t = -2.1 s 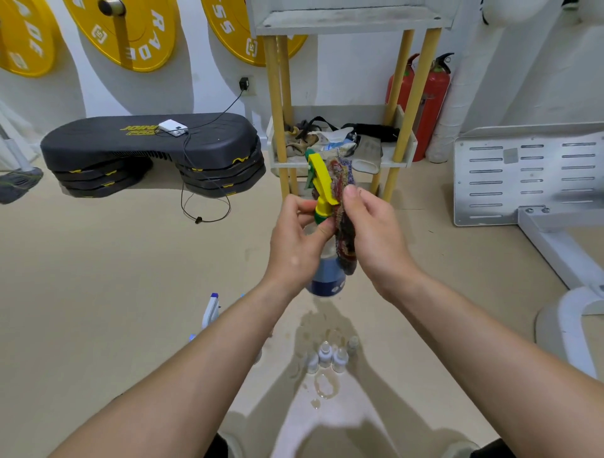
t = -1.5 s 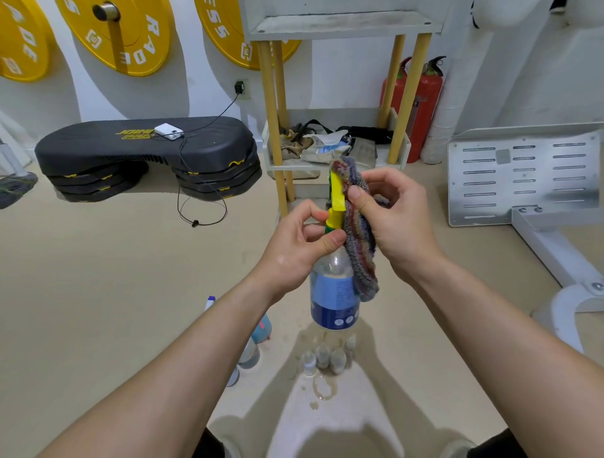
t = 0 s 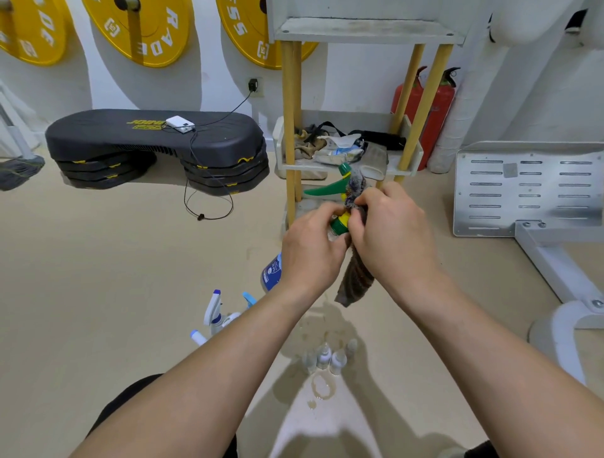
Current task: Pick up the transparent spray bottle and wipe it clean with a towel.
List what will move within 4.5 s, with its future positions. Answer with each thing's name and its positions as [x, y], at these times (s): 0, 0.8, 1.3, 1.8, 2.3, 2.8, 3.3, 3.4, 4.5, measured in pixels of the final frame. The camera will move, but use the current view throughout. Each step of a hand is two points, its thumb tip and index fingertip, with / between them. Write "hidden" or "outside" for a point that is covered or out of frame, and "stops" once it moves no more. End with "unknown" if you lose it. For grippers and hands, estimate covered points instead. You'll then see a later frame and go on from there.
transparent spray bottle with yellow-green trigger: [307, 241] [315, 251] [352, 246] [334, 247] [327, 241] [299, 209] [327, 244] [320, 244] [319, 227]
gray striped towel: [356, 264] [359, 284] [359, 187] [364, 195] [347, 201] [312, 221] [348, 217] [347, 215] [339, 214]
left hand: [349, 227]/[347, 210] [351, 245]/[347, 236] [368, 251]/[358, 242] [340, 215]/[329, 206] [327, 200]/[313, 192] [302, 176]/[298, 181] [314, 181]/[320, 189] [306, 179]/[317, 187] [311, 172]/[322, 199]
right hand: [357, 201]/[360, 201] [359, 228]/[358, 240] [361, 198]/[360, 188] [365, 200]/[348, 191] [342, 211]/[331, 215] [308, 258]/[314, 213] [352, 209]/[324, 215] [347, 215]/[325, 217] [327, 222]/[336, 196]

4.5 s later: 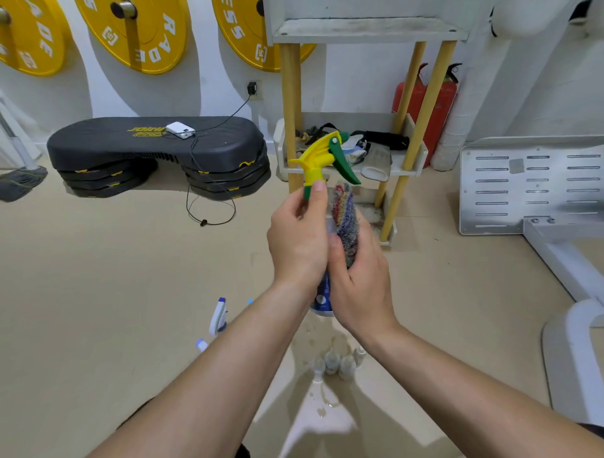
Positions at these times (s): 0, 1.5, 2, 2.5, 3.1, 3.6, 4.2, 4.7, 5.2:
transparent spray bottle with yellow-green trigger: [326, 236] [337, 204] [332, 239] [320, 235] [331, 235] [331, 235] [337, 242] [331, 248] [321, 244]
gray striped towel: [345, 222] [355, 207] [351, 211] [339, 210] [360, 202] [347, 204] [363, 208] [346, 217] [340, 208]
left hand: [315, 180]/[327, 207] [334, 203]/[341, 202] [323, 188]/[340, 203] [316, 181]/[337, 195] [307, 182]/[312, 223] [332, 182]/[339, 205] [332, 183]/[336, 220] [330, 176]/[348, 214] [308, 177]/[337, 206]
right hand: [334, 231]/[342, 202] [351, 219]/[353, 200] [358, 213]/[343, 202] [335, 225]/[342, 191] [359, 207]/[351, 195] [345, 207]/[335, 193] [362, 207]/[343, 205] [354, 213]/[350, 196] [342, 214]/[328, 197]

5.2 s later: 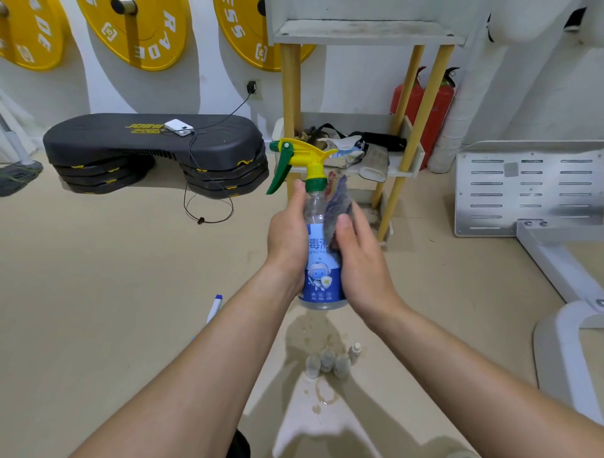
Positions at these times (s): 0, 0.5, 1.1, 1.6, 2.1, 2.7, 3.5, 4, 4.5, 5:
transparent spray bottle with yellow-green trigger: [319, 241] [347, 258] [349, 264] [330, 248] [324, 238] [332, 228] [327, 231] [312, 221] [311, 209] [318, 208]
gray striped towel: [338, 206] [362, 197] [371, 197] [359, 209] [354, 244] [356, 225] [356, 228] [354, 247] [341, 272] [345, 281]
left hand: [307, 175]/[335, 204] [321, 194]/[347, 215] [322, 189]/[355, 210] [311, 184]/[336, 215] [305, 183]/[334, 206] [307, 195]/[324, 220] [311, 186]/[330, 204] [292, 173]/[309, 196] [318, 181]/[304, 183] [330, 184]/[313, 184]
right hand: [341, 212]/[327, 195] [345, 196]/[349, 194] [360, 204]/[347, 199] [343, 204]/[335, 205] [355, 216]/[329, 237] [348, 218]/[345, 214] [353, 222]/[333, 223] [366, 214]/[336, 235] [346, 246]/[324, 250] [359, 248]/[328, 252]

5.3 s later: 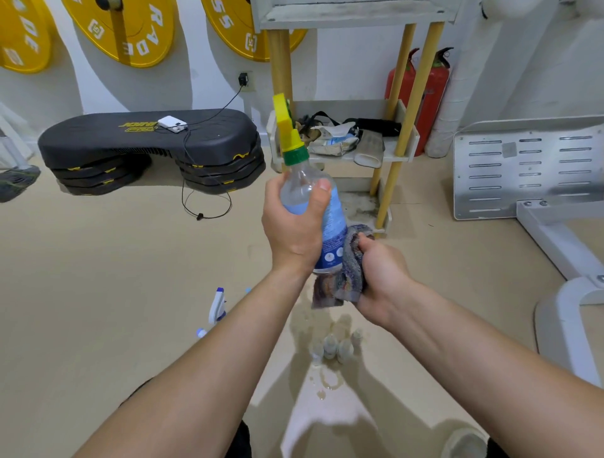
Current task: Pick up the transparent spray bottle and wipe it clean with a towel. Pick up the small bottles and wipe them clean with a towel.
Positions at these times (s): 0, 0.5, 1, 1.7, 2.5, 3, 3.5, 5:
transparent spray bottle with yellow-green trigger: [313, 201] [294, 217] [216, 369] [236, 355] [269, 367] stops
gray striped towel: [349, 269] [342, 289] [294, 362] [289, 383] [352, 410] [353, 402] [351, 271] [348, 194]
small white bottle: [316, 351] [316, 351] [316, 351] [316, 351] [316, 351] [305, 346] [314, 267] [340, 203]
left hand: [323, 180]/[301, 176] [313, 193]/[289, 189] [283, 314]/[250, 298] [273, 361]/[255, 366] [323, 367]/[301, 345] [311, 350]/[308, 341] [310, 259]/[314, 261] [327, 198]/[342, 207]
right hand: [352, 235]/[330, 243] [339, 244]/[321, 268] [287, 325]/[281, 338] [281, 366]/[284, 381] [343, 383]/[344, 392] [346, 374]/[346, 390] [357, 247]/[342, 253] [346, 193]/[338, 187]

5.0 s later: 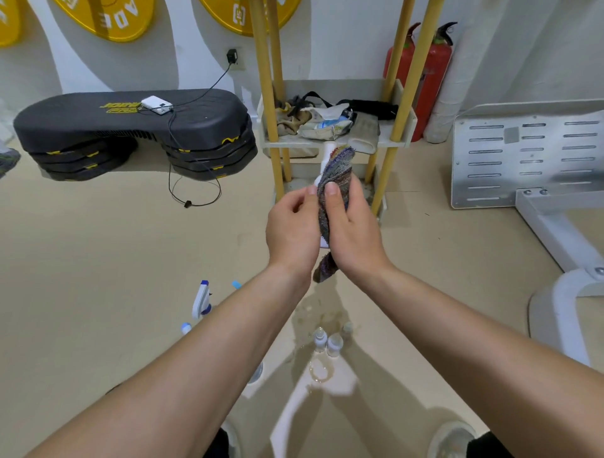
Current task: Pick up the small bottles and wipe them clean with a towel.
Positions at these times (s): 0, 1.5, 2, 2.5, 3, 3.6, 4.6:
gray striped towel: [333, 184] [338, 208] [348, 217] [359, 220] [365, 214] [376, 219] [344, 240]
small white bottle: [325, 194] [325, 196] [334, 206] [337, 230] [338, 234] [351, 237] [324, 186]
left hand: [310, 188]/[327, 198] [326, 207]/[331, 209] [336, 203]/[351, 218] [338, 219]/[350, 222] [338, 206]/[351, 233] [362, 234]/[364, 242] [343, 210]/[324, 191]
right hand: [331, 183]/[323, 176] [341, 184]/[324, 179] [358, 185]/[333, 188] [352, 173]/[342, 181] [356, 169]/[346, 166] [375, 155]/[348, 175] [349, 214]/[337, 211]

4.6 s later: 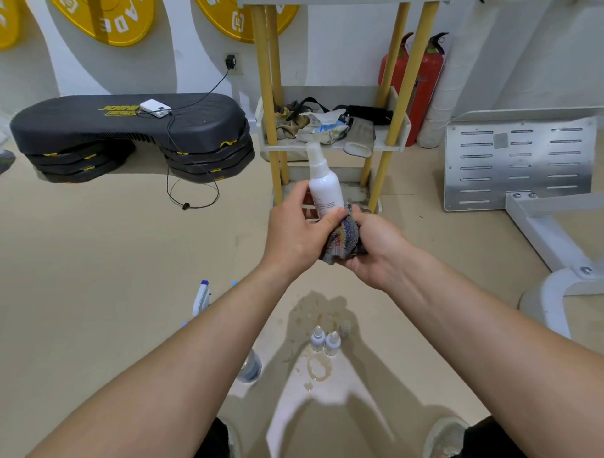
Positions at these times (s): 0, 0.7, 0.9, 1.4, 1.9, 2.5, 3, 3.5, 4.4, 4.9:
gray striped towel: [343, 239] [348, 247] [347, 240] [352, 251] [352, 269] [329, 378] [329, 391] [301, 397] [330, 396] [337, 390]
small white bottle: [325, 187] [317, 196] [319, 196] [322, 205] [312, 222] [299, 344] [289, 360] [258, 391] [245, 391] [245, 391]
left hand: [342, 209]/[325, 191] [329, 217]/[315, 198] [340, 216]/[318, 196] [340, 222]/[322, 206] [332, 237]/[312, 225] [308, 357]/[296, 351] [289, 366]/[287, 360] [267, 395]/[259, 393] [306, 371]/[291, 364] [320, 340]/[317, 332]
right hand: [348, 214]/[336, 211] [349, 221]/[342, 216] [351, 217]/[344, 216] [351, 227]/[348, 223] [345, 237]/[349, 258] [326, 364]/[323, 371] [329, 378]/[326, 384] [299, 384]/[298, 390] [328, 376]/[325, 383] [334, 371]/[332, 383]

